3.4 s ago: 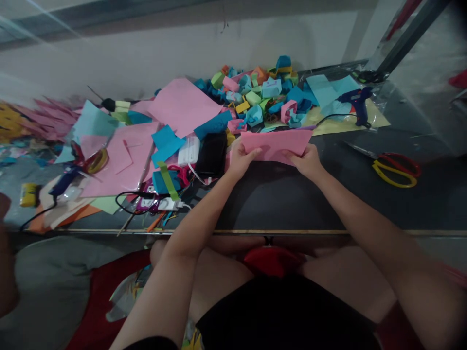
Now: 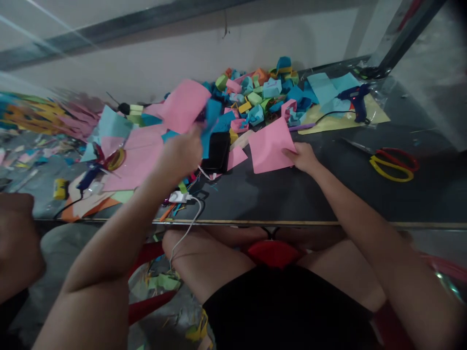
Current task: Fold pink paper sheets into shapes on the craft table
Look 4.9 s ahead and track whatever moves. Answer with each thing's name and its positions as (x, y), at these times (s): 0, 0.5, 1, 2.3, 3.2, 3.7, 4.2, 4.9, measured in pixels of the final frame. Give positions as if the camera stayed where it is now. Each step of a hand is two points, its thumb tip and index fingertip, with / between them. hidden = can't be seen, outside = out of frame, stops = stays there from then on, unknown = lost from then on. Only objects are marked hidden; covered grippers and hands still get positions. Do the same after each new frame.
stack of pink paper squares: (272, 147) (291, 131) (286, 133) (280, 136) (277, 134) (276, 140) (269, 160) (259, 204)
large pink paper sheet: (185, 105) (185, 105) (185, 105) (185, 105) (185, 105) (190, 103) (196, 102) (268, 123)
small pink paper piece: hidden (249, 144) (249, 146) (241, 153) (236, 154) (236, 154) (236, 154) hidden
small blue paper piece: hidden (260, 148) (253, 152) (243, 156) (241, 159) (240, 161) (240, 161) hidden
right hand: (281, 150)/(288, 157) (296, 137)/(297, 145) (295, 140)/(297, 146) (289, 140)/(292, 148) (282, 143)/(283, 145) (286, 144)/(285, 139) (284, 160)/(275, 148) (285, 165)/(275, 138)

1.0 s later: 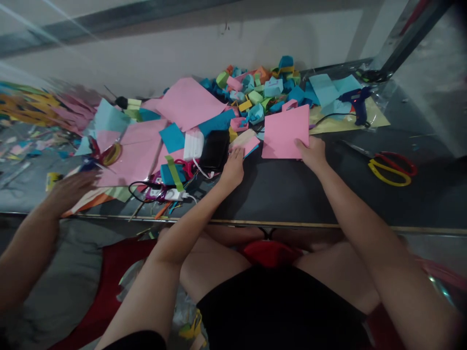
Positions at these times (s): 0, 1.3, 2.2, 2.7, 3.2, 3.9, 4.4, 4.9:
stack of pink paper squares: (286, 133) (280, 136) (276, 134) (274, 140) (268, 160) (255, 204) stops
large pink paper sheet: (188, 103) (188, 103) (188, 103) (189, 99) (196, 98) (268, 123) (255, 123) (259, 137)
small pink paper piece: (248, 145) (239, 152) (234, 153) (234, 153) (234, 153) hidden hidden hidden
small blue paper piece: (252, 152) (242, 156) (240, 158) (238, 160) (238, 160) hidden hidden hidden
left hand: (239, 160)/(243, 148) (243, 158)/(246, 151) (262, 143)/(260, 139) (221, 112)/(212, 109) (198, 96)/(198, 100) (259, 156)/(260, 153) (255, 151)/(256, 150) (262, 154)/(262, 154)
right hand: (295, 141)/(297, 147) (288, 141)/(291, 149) (281, 143)/(283, 145) (285, 145)/(285, 139) (283, 160)/(275, 148) (284, 166)/(275, 138) (286, 147)/(279, 139) (278, 156)/(279, 145)

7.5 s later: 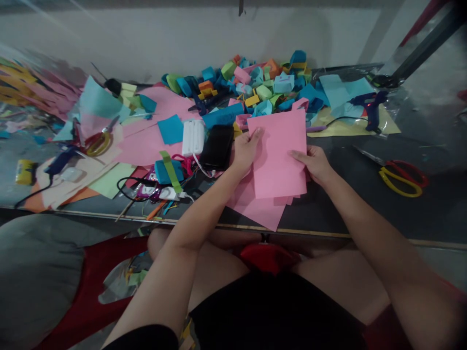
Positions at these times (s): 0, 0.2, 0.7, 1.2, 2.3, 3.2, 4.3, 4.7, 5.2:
large pink paper sheet: (279, 154) (279, 154) (278, 155) (278, 155) (278, 165) (277, 152) (264, 141) (264, 137) (278, 129)
left hand: (263, 126)/(257, 143) (263, 125)/(251, 145) (261, 121)/(247, 145) (260, 121)/(248, 145) (273, 134)/(253, 149) (260, 126)/(255, 139) (240, 115)/(239, 130) (238, 114)/(239, 127) (234, 149)/(213, 135)
right hand: (287, 152)/(288, 151) (287, 153)/(289, 152) (286, 152)/(289, 153) (286, 153)/(289, 154) (302, 136)/(301, 147) (296, 145)/(296, 147) (285, 165)/(289, 165) (286, 162)/(289, 164) (296, 145)/(297, 150)

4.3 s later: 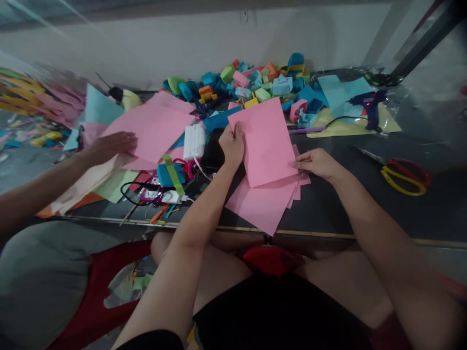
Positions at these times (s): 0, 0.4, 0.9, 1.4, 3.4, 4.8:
large pink paper sheet: (264, 143) (263, 139) (278, 131) (277, 127) (276, 118) (280, 151)
black phone: (214, 151) (214, 151) (221, 140) (220, 136) (215, 142) (215, 142)
left hand: (239, 118)/(239, 133) (238, 118)/(239, 130) (235, 151)/(214, 138) (227, 142)/(210, 136) (255, 134)/(255, 129) unknown
right hand: (286, 166)/(289, 166) (287, 164)/(290, 165) (296, 146)/(297, 151) (297, 145)/(297, 151) (290, 151)/(291, 154) (283, 184)/(280, 165)

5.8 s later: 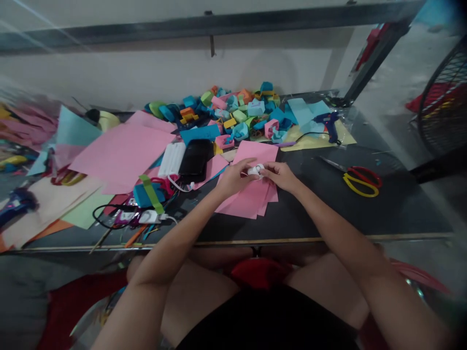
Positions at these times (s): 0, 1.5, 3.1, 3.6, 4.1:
large pink paper sheet: (255, 157) (255, 157) (248, 175) (247, 175) (250, 177)
white earbud case: (255, 171) (159, 158) (153, 161) stops
left hand: (258, 176)/(257, 163) (169, 150)/(150, 150) (266, 175)/(267, 163) (266, 175)/(267, 163) (247, 158)/(247, 154)

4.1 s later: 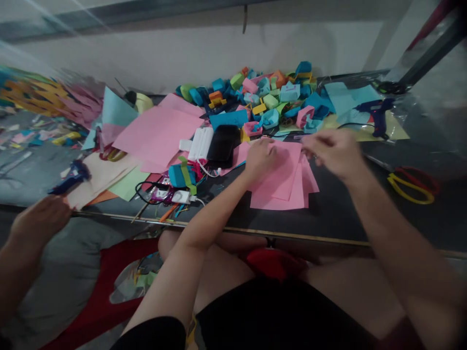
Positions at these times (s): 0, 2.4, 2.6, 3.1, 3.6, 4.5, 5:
large pink paper sheet: (277, 169) (282, 118) (272, 137) (291, 133) (297, 133) (298, 128) (295, 139)
left hand: (275, 149)/(274, 144) (262, 134)/(257, 143) (261, 138)/(253, 146) (266, 143)/(260, 147) (285, 162)/(296, 156) (282, 161)/(285, 154) (272, 147)/(276, 145)

